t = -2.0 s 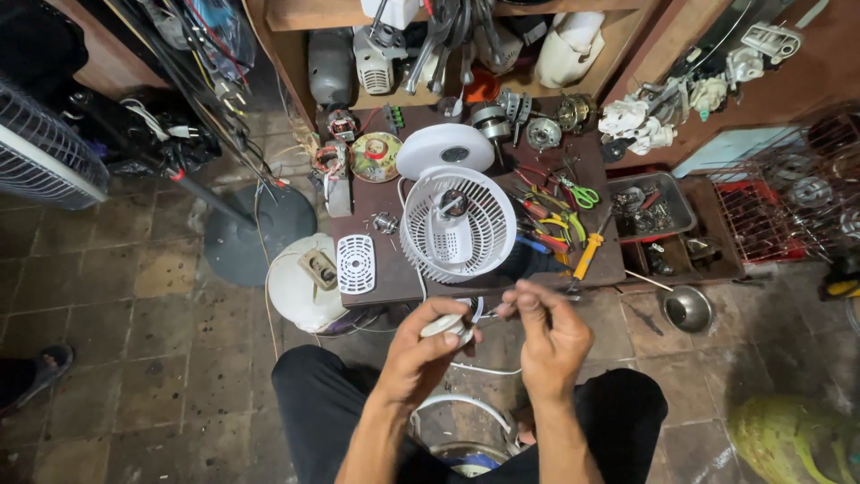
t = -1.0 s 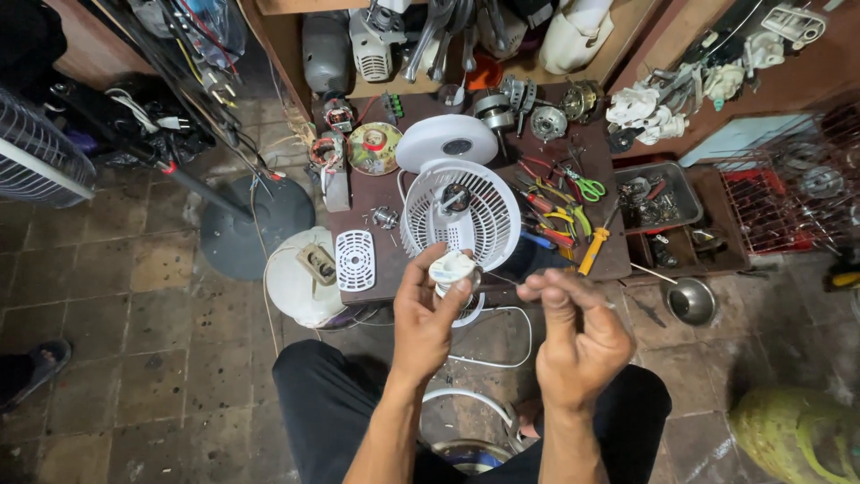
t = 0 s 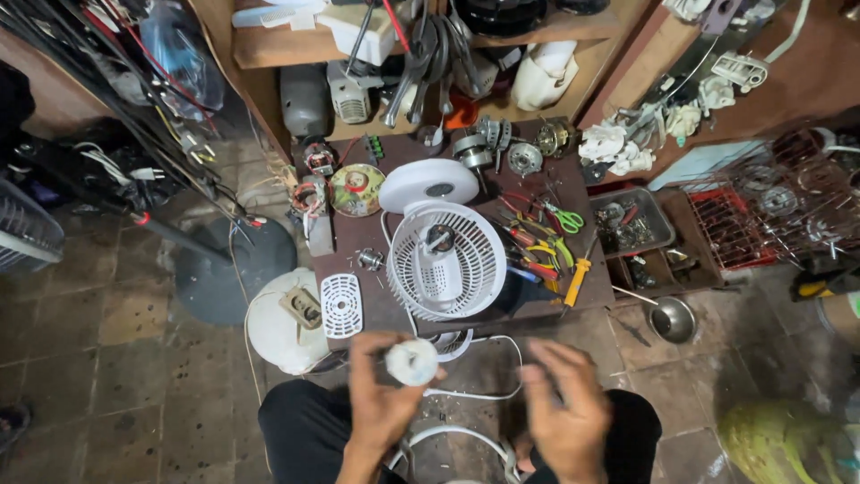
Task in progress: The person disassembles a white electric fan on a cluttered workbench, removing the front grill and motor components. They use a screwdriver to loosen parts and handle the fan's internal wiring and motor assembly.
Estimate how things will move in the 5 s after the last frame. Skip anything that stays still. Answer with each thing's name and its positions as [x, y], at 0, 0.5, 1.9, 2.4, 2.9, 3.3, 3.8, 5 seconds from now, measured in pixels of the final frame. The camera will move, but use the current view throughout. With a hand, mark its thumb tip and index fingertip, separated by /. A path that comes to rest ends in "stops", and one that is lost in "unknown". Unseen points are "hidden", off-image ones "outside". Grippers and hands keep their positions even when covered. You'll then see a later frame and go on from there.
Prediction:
white spool of solder wire: [411, 362] [427, 404] [310, 306] [343, 318] [334, 250] [336, 239] [329, 238] [327, 241]
left hand: [433, 366]/[383, 339] [467, 420]/[431, 385] [315, 304]/[294, 308] [358, 317]/[328, 312] [347, 249]/[314, 248] [346, 238]/[315, 236] [335, 240]/[311, 236] [332, 241]/[308, 238]
right hand: [540, 361]/[541, 345] [466, 407]/[449, 399] unknown

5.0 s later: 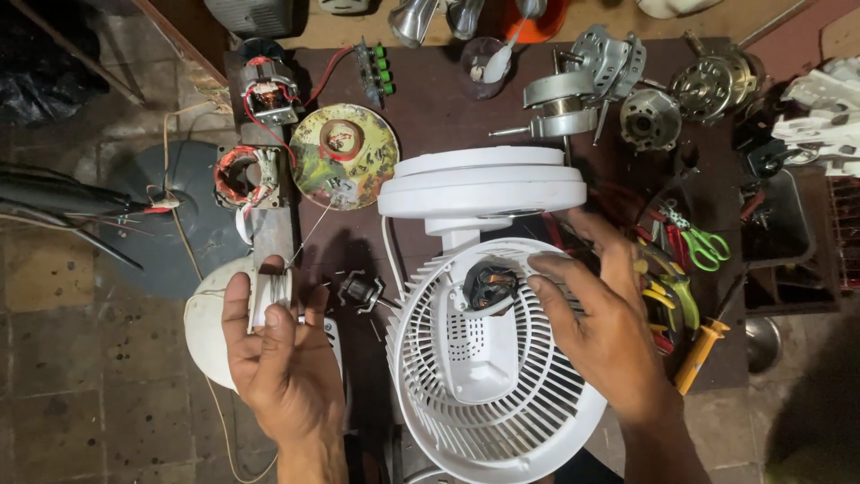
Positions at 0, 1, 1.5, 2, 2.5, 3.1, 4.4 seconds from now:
white spool of solder wire: [273, 297] [266, 303] [264, 303] [261, 301] [246, 310] stops
left hand: [277, 315]/[241, 280] [271, 317]/[237, 281] [269, 319]/[237, 281] [263, 320]/[231, 281] [244, 334]/[222, 286] stops
right hand: [541, 283]/[532, 265] [526, 276]/[513, 266] [521, 276]/[508, 265] [530, 274]/[513, 268] [591, 273]/[589, 253] [519, 266]/[550, 273] [533, 261]/[555, 266]

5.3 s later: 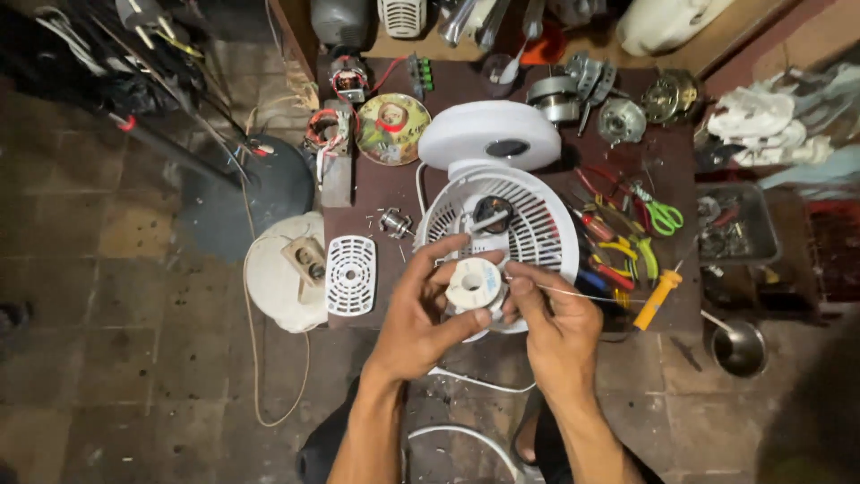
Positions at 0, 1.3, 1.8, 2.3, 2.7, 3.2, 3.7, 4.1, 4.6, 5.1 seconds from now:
white spool of solder wire: [474, 284] [444, 272] [353, 260] [254, 250] [237, 243] [241, 239] [236, 238] [238, 239] [292, 225] [313, 218]
yellow-handled soldering iron: [666, 284] [666, 284] [666, 287] [704, 287] [670, 296] [501, 340] [484, 342] [397, 299] [357, 232] [357, 228]
left hand: [487, 321]/[469, 242] [494, 291]/[458, 254] [399, 249]/[354, 231] [236, 212]/[237, 233] [193, 227]/[237, 227] [205, 223]/[240, 222] [199, 223]/[237, 220] [204, 224]/[229, 223] [260, 217]/[285, 224] [274, 207]/[309, 212]
right hand: [516, 284]/[511, 263] [610, 290]/[606, 286] [641, 301]/[649, 312] [663, 301]/[674, 297] [654, 340]/[669, 314] [492, 378]/[509, 364] [473, 377]/[491, 363] [409, 330]/[411, 294] [362, 258]/[360, 235] [363, 260]/[358, 235]

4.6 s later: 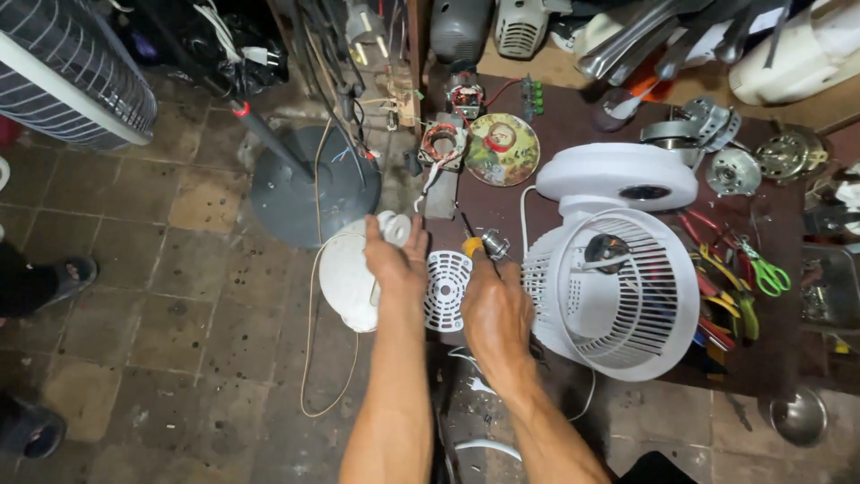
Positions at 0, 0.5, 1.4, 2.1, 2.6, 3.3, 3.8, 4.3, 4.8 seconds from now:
white spool of solder wire: [395, 229] [413, 223] stops
yellow-handled soldering iron: [474, 249] [468, 242] stops
left hand: [371, 218]/[386, 226] [381, 209]/[406, 216] [378, 214]/[410, 212] stops
right hand: [479, 277]/[477, 252] [474, 277]/[470, 251] [463, 277]/[465, 250] [460, 272]/[459, 249] [456, 270]/[456, 246] [462, 267]/[463, 246] stops

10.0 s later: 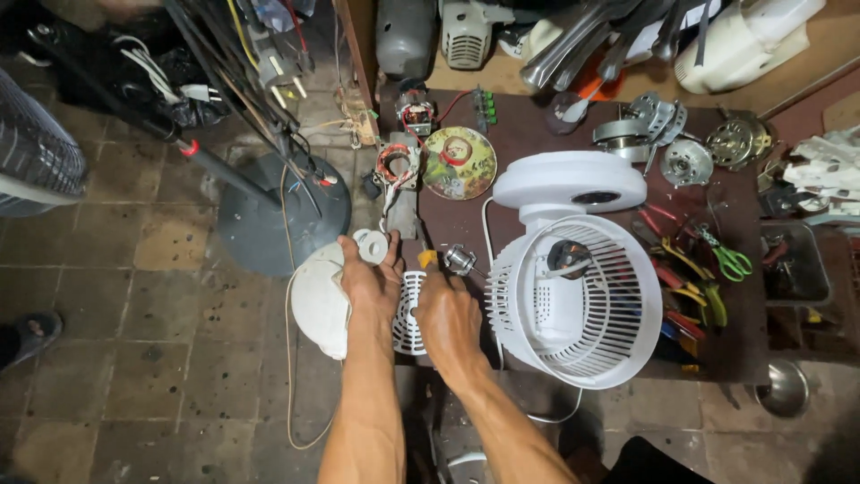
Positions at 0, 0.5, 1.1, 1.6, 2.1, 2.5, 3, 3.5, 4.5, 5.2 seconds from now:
white spool of solder wire: [371, 246] [367, 249] [406, 279] [414, 291] [393, 302] [416, 301] [429, 297] [460, 306] hidden hidden
yellow-handled soldering iron: [427, 259] [547, 327] [646, 369] [685, 322] [705, 362] [696, 375] [696, 376] [723, 334] [671, 372] [670, 367]
left hand: [339, 234]/[372, 233] [340, 236]/[353, 243] [383, 261]/[396, 261] [388, 279]/[406, 272] [367, 289]/[384, 284] [383, 291]/[413, 273] [398, 283]/[437, 272] [430, 289]/[465, 277] [633, 419]/[678, 337] [626, 413]/[671, 336]
right hand: [423, 286]/[425, 275] [569, 353]/[544, 331] [670, 380]/[631, 368] [700, 338]/[673, 325] [718, 376]/[693, 345] [714, 392]/[685, 364] [710, 390]/[686, 364] [721, 351]/[709, 329] [672, 387]/[676, 366] [666, 386]/[674, 365]

